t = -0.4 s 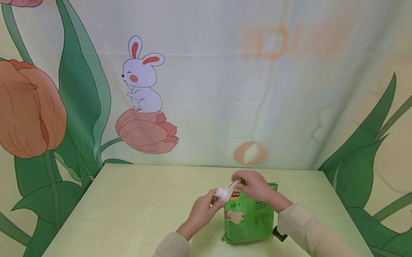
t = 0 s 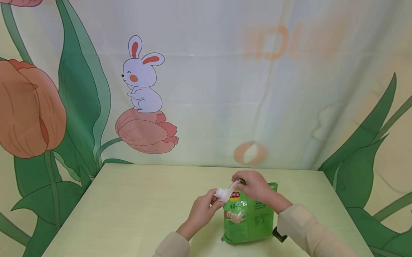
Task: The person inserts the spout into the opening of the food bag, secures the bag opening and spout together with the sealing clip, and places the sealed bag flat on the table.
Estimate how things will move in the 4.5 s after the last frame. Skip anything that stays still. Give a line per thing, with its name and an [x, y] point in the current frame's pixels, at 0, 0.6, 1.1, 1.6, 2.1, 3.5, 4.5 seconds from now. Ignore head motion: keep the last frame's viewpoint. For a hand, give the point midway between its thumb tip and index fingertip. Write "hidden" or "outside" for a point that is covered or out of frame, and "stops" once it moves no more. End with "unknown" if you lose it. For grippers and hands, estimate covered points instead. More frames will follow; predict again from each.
right hand: [225, 178] [226, 177] [228, 177] [228, 178] [228, 178] [227, 173] [242, 171]

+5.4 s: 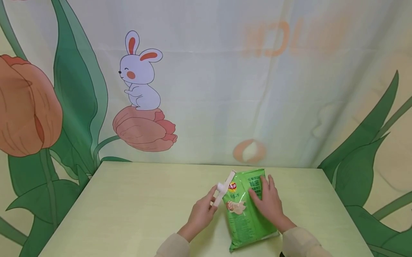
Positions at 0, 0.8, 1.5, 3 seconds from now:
green potato chip bag: [250, 208] [240, 207] [232, 206] [230, 206]
white sealing clip with spout: [223, 188] [216, 185] [212, 181] [209, 183]
right hand: [245, 176] [235, 181] [228, 184] [224, 185]

